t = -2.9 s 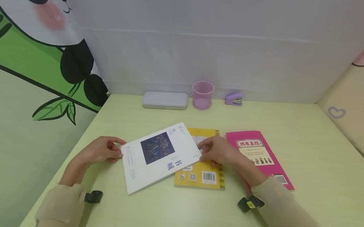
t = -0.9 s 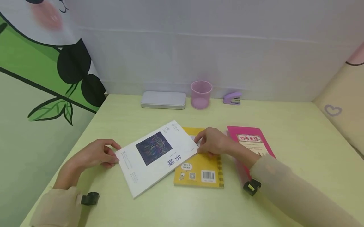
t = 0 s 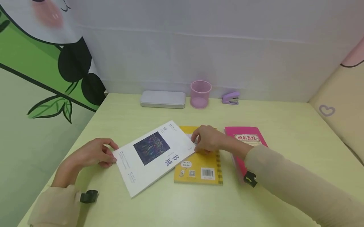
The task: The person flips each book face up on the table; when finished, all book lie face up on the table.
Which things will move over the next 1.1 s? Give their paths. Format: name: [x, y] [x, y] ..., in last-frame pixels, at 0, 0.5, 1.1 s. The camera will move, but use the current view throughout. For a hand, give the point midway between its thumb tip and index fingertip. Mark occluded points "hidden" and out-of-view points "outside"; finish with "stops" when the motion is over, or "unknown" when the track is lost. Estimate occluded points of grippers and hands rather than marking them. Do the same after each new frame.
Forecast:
right hand: [188, 147] [187, 142] [186, 136]

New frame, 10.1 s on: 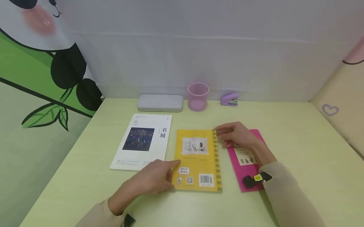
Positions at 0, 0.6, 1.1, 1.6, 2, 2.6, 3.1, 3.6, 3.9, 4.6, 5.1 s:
yellow book: [196, 159] [197, 159] [196, 159] [196, 156] [196, 155] [196, 153] [194, 148] [194, 144] [194, 142] [190, 132] [190, 131]
left hand: [173, 175] [172, 174] [172, 175] [172, 175] [173, 174] [171, 172] [167, 169] [166, 163] [165, 160] [156, 147] [153, 133]
right hand: [211, 133] [211, 131] [211, 131] [213, 131] [214, 130] [214, 128] [215, 124] [217, 121] [219, 119] [219, 117] [219, 116]

